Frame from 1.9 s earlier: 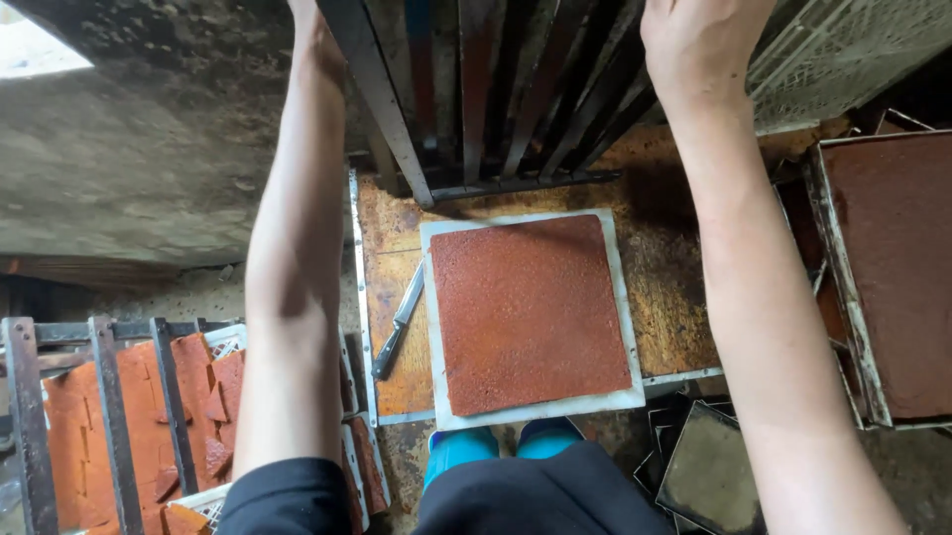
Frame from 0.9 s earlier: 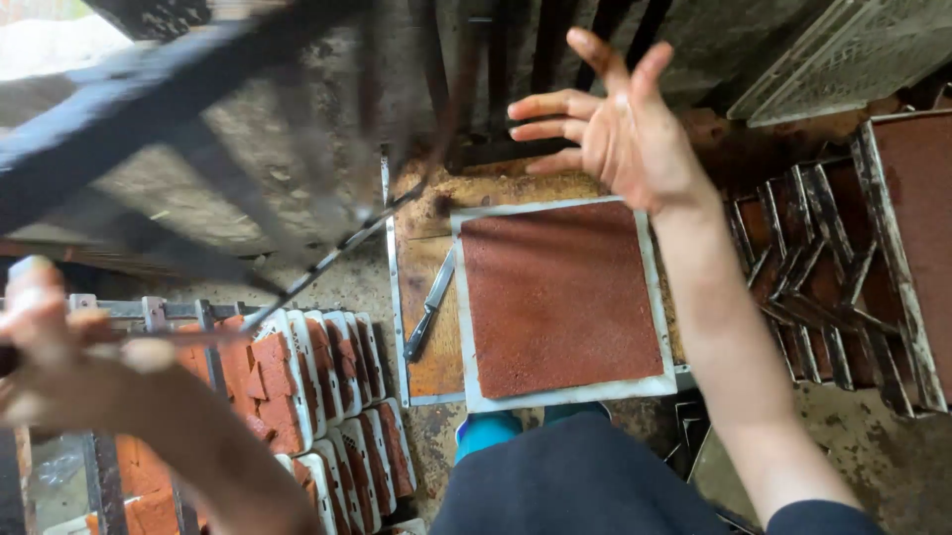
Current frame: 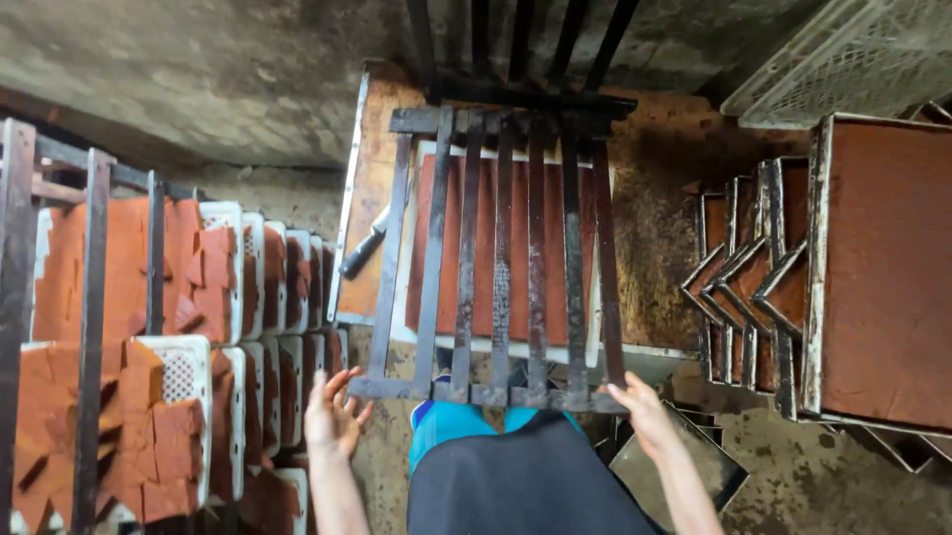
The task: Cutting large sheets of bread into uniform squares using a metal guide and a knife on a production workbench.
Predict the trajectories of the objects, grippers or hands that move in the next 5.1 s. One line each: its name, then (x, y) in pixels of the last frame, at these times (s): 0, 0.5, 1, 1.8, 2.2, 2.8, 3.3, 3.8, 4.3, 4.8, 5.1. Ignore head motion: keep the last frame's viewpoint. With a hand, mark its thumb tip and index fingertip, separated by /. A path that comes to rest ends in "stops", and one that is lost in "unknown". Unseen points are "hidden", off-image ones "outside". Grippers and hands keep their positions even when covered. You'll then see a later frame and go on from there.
seven-bar metal cutting guide: (503, 253) (511, 251) (509, 245) (509, 232) stops
black-handled knife: (369, 241) (369, 241) (369, 241) (377, 230) (445, 187) (438, 215) (421, 346) (410, 404) (438, 200) (439, 208) (421, 341)
left hand: (334, 370)/(344, 365) (383, 357)/(371, 355) (376, 268)/(355, 250) (387, 248)/(379, 248) (450, 198)/(441, 209) (445, 225)/(423, 227) (424, 364)/(414, 382) (407, 438)/(398, 460) (446, 227)/(439, 227) (448, 220)/(441, 213) (419, 391)/(419, 369)
right hand: (607, 382)/(600, 376) (597, 390)/(601, 381) (480, 339)/(487, 289) (453, 336)/(450, 271) (450, 334)/(451, 268) (447, 334)/(450, 276) stops

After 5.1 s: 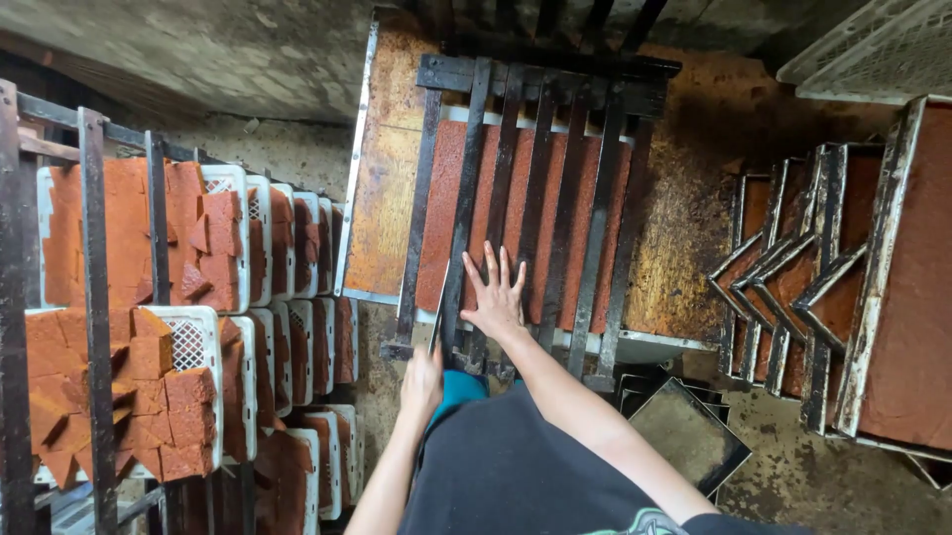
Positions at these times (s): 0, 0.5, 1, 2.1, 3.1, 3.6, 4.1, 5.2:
black-handled knife: (439, 320) (441, 246) (495, 127) (461, 348) (490, 159) (467, 317) (490, 238) (500, 310)
left hand: (435, 366)/(436, 343) (448, 287)/(442, 291) (500, 155)/(487, 155) (457, 374)/(449, 389) (492, 177)/(479, 181) (461, 347)/(457, 352) (492, 277)/(485, 275) (499, 343)/(490, 353)
right hand: (462, 314)/(462, 250) (482, 315)/(483, 245) (492, 316)/(495, 253) (488, 313)/(490, 254) (492, 315)/(494, 253) (492, 315)/(493, 255) (524, 321)/(531, 255) (518, 323)/(527, 265)

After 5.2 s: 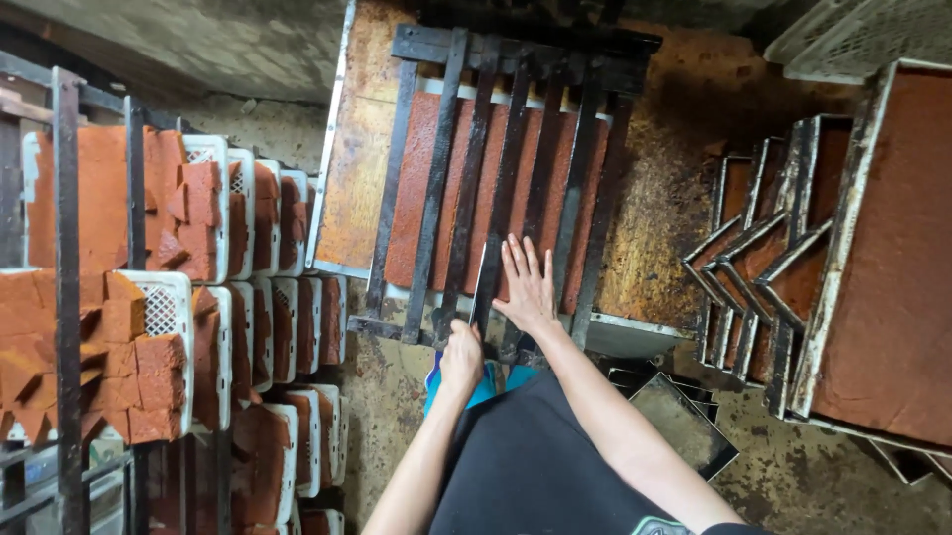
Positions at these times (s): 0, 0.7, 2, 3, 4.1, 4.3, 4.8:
black-handled knife: (478, 290) (460, 350) (449, 358) (529, 190) (501, 326) (490, 364) (542, 140)
left hand: (474, 323)/(466, 333) (458, 384)/(451, 399) (448, 399)/(437, 412) (526, 218)/(506, 210) (496, 369)/(488, 381) (484, 397)/(478, 410) (533, 176)/(519, 165)
right hand: (493, 303)/(503, 243) (490, 295)/(503, 237) (499, 311)/(506, 245) (529, 308)/(538, 251) stops

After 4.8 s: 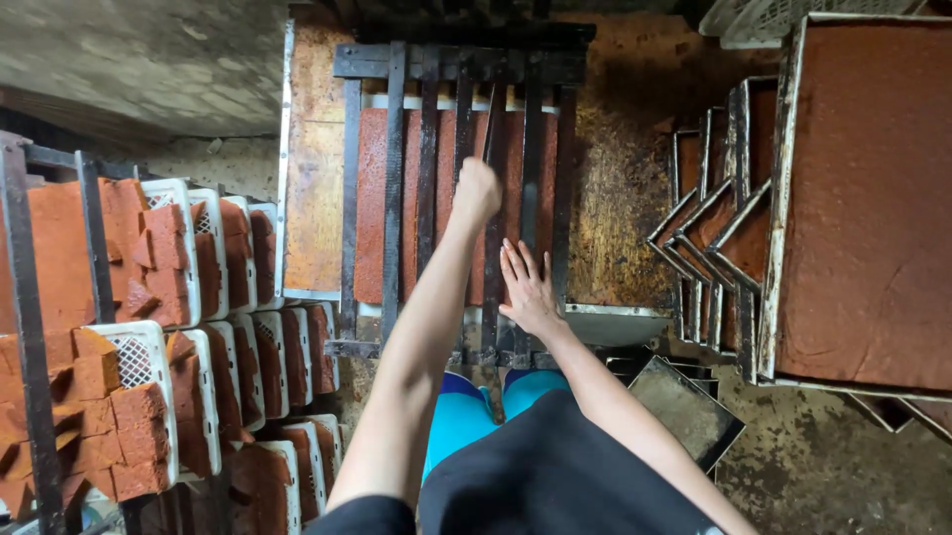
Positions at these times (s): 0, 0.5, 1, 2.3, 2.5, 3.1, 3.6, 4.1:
black-handled knife: (488, 141) (484, 140) (466, 382) (510, 239) (509, 294) (500, 366) (516, 143) (514, 164)
left hand: (484, 178)/(469, 169) (488, 170)/(466, 156) (461, 409)/(454, 425) (516, 271)/(508, 268) (515, 332)/(506, 329) (490, 412)/(486, 404) (520, 170)/(517, 174) (528, 134)/(520, 140)
right hand: (500, 308)/(498, 248) (501, 308)/(499, 248) (496, 310)/(498, 249) (531, 315)/(534, 258) (531, 314)/(533, 257) (525, 310)/(531, 255) (534, 309)/(537, 251) (535, 313)/(538, 255)

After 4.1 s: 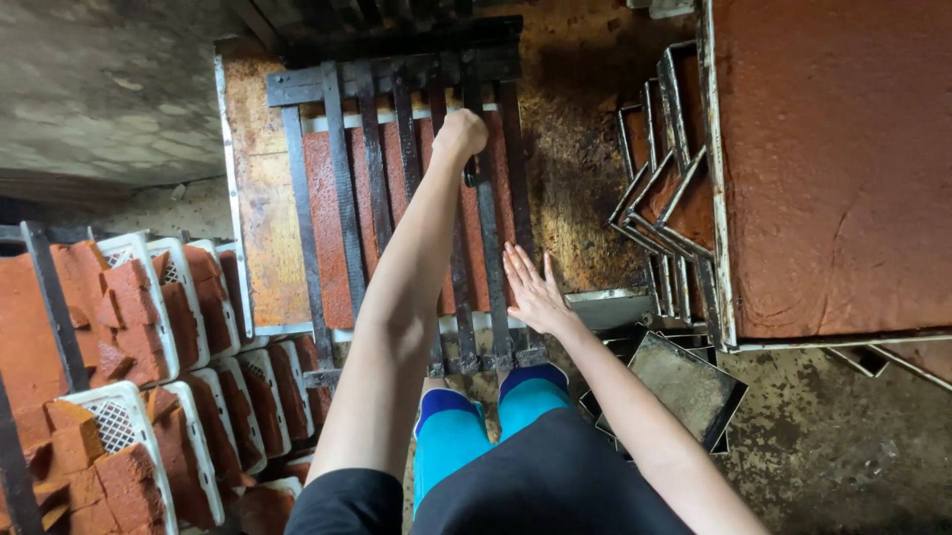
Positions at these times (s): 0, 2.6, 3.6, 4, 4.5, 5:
seven-bar metal cutting guide: (416, 208) (416, 208) (416, 208) (416, 208) (345, 135) outside
five-bar metal cutting guide: (379, 22) (379, 22) (379, 22) (379, 22) (379, 22) outside
black-handled knife: (469, 163) (223, 264) (220, 284) stops
white board with brown bread sheet: (414, 220) (414, 220) (408, 247) (405, 235) (361, 239) (361, 239)
left hand: (475, 132)/(469, 138) (280, 300)/(256, 292) (356, 314)/(351, 323) (412, 332)/(417, 340) (241, 202)/(254, 214) outside

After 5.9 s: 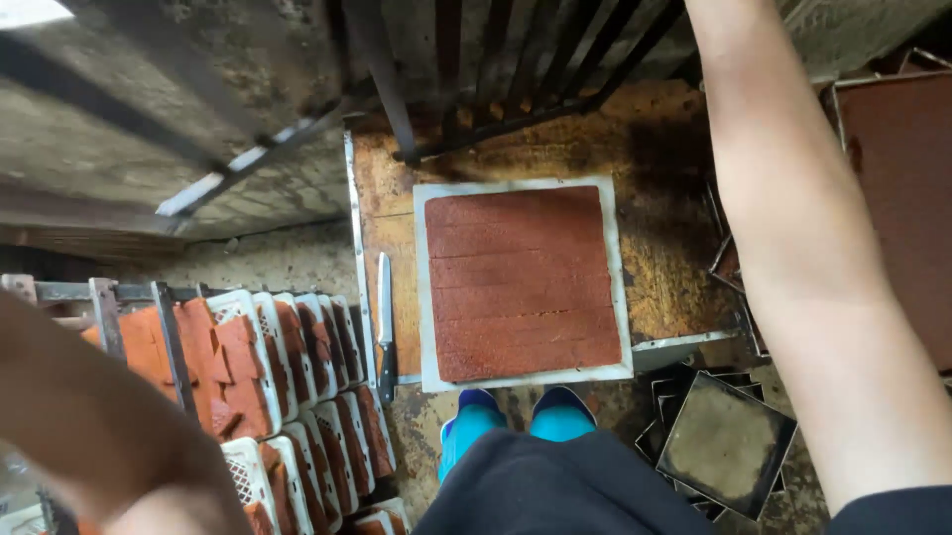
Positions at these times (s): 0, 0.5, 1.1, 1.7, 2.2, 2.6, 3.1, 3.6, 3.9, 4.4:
five-bar metal cutting guide: (208, 97) (85, 196) (513, 266) (494, 274) (510, 266) stops
black-handled knife: (385, 327) (385, 327) (385, 327) (385, 327) (385, 327) (385, 327) (389, 309) (459, 214) (456, 201) (460, 207)
left hand: (216, 174)/(203, 176) (79, 305)/(47, 322) (397, 335)/(381, 328) (431, 424)/(422, 417) (449, 419)/(441, 416) (445, 419)/(433, 411) (403, 328)/(376, 319) (458, 239)/(454, 238) (458, 227)/(458, 238) (463, 220)/(455, 229)

